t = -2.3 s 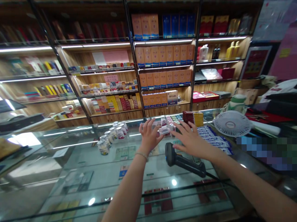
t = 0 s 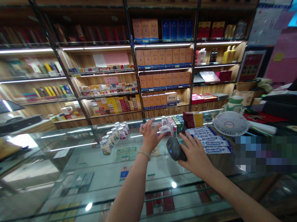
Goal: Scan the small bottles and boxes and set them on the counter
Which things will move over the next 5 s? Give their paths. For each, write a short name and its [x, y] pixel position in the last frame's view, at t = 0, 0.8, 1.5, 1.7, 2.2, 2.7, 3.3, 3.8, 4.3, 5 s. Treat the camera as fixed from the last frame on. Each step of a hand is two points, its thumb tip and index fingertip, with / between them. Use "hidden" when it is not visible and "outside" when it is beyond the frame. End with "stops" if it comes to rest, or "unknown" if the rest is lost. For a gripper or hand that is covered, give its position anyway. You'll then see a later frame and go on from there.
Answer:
black handheld barcode scanner: [180, 153] [178, 158] [183, 162] stops
small white and pink gum bottle: [165, 129] [165, 129] [165, 129] [165, 129] [167, 129] [171, 128] [171, 125] stops
left hand: [163, 133]/[161, 127] [163, 133]/[161, 127] [163, 133]/[161, 127] [163, 133]/[161, 127] [165, 133]/[163, 127] [170, 133]/[167, 127] [170, 129]/[169, 128] [171, 130]/[171, 130] [173, 131]/[173, 130] [175, 132]/[169, 126]
right hand: [180, 157]/[179, 149] [177, 166]/[175, 154] [176, 134]/[176, 130] [175, 128]/[172, 120] [175, 128]/[172, 124] [176, 125]/[173, 121] [175, 124]/[172, 122] [176, 124]/[173, 123] [177, 125]/[175, 123] [173, 126]/[174, 124]

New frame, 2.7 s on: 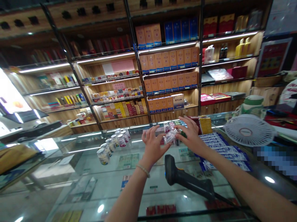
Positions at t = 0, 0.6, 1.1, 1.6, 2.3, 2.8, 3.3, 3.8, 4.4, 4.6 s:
small white and pink gum bottle: [170, 137] [171, 134] [172, 135] [173, 135] [172, 135] [171, 133] [170, 132] [168, 131] [153, 118] [138, 125]
left hand: [170, 143]/[166, 136] [169, 139]/[168, 137] [171, 140]/[171, 140] [173, 140]/[173, 140] [175, 142]/[169, 135] [171, 139]/[169, 133] [169, 138]/[171, 134] [165, 136]/[166, 132] [151, 126]/[152, 121] [135, 131]/[137, 128]
right hand: [175, 133]/[174, 128] [175, 133]/[172, 130] [176, 133]/[173, 132] [176, 134]/[175, 131] [172, 135]/[175, 132] [175, 133]/[176, 132] [174, 133]/[175, 133] [172, 132]/[174, 132] [157, 121]/[159, 121] [142, 126]/[146, 127]

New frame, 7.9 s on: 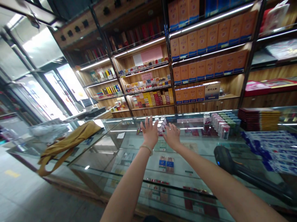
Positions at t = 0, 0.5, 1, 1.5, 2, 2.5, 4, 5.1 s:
small white and pink gum bottle: [207, 121] [207, 121] [207, 121] [207, 121] [207, 121] [207, 121] [208, 126] [212, 131]
left hand: [156, 132]/[158, 121] [158, 132]/[157, 119] [171, 130]/[169, 119] [188, 124]/[187, 115] [196, 118]/[195, 110] [202, 114]/[198, 107] [207, 129]/[205, 129] [212, 137]/[209, 134]
right hand: [164, 133]/[165, 127] [166, 132]/[168, 121] [190, 127]/[187, 118] [217, 118]/[214, 110] [220, 113]/[217, 107] [213, 109]/[211, 105] [210, 123]/[211, 122] [222, 137]/[218, 133]

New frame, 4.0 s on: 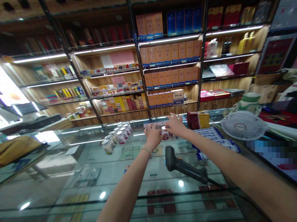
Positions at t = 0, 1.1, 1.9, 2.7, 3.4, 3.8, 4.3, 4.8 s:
small white and pink gum bottle: [165, 132] [168, 136] [168, 131] [167, 130] [167, 133] [168, 137] [168, 133] [166, 134]
left hand: [164, 135]/[162, 135] [167, 142]/[165, 140] [165, 134]/[165, 134] [169, 135]/[167, 136] [166, 137]/[165, 138] [167, 144]/[167, 138] [167, 139]/[163, 126] [164, 138]/[163, 130]
right hand: [165, 129]/[166, 128] [174, 141]/[171, 137] [172, 137]/[171, 131] [170, 139]/[171, 131] [173, 140]/[170, 127] [177, 134]/[172, 132] [176, 133]/[175, 127] [176, 135]/[174, 129]

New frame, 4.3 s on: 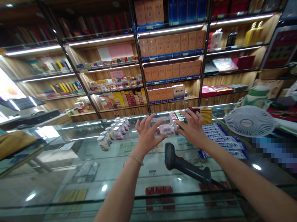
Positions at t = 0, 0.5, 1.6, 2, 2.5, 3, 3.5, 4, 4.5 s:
black handheld barcode scanner: [184, 165] [184, 165] [178, 163] [179, 159] [203, 154] [202, 157] [201, 145] [185, 152] [183, 155]
small white and pink gum bottle: [167, 129] [166, 130] [162, 128] stops
left hand: [166, 136]/[162, 122] [163, 135]/[162, 126] [160, 133]/[158, 125] stops
right hand: [177, 130]/[175, 123] [176, 132]/[174, 125] [176, 168]/[178, 157] [181, 164]/[178, 154] [189, 163]/[195, 160] [190, 165]/[191, 157] [196, 156]/[194, 145] [186, 156]/[182, 144] [182, 159]/[179, 146]

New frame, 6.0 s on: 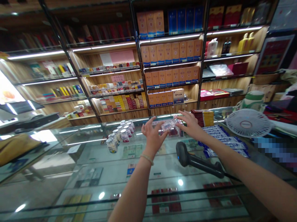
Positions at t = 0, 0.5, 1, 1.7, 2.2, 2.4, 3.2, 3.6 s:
small white and pink gum bottle: [168, 125] [171, 128] [168, 128] [164, 120] [165, 120] [160, 117] [124, 136] [125, 145]
left hand: [167, 131]/[164, 123] [170, 132]/[169, 129] [173, 133]/[164, 127] [163, 125]/[162, 122] [163, 125]/[163, 123] [157, 123]/[156, 120] [120, 144]/[119, 145] [121, 151]/[122, 151]
right hand: [176, 123]/[174, 119] [169, 119]/[175, 120] [163, 117]/[172, 120] [168, 121]/[168, 120] [169, 121]/[169, 122] [163, 119]/[163, 120] [129, 140]/[128, 141] [130, 148]/[129, 148]

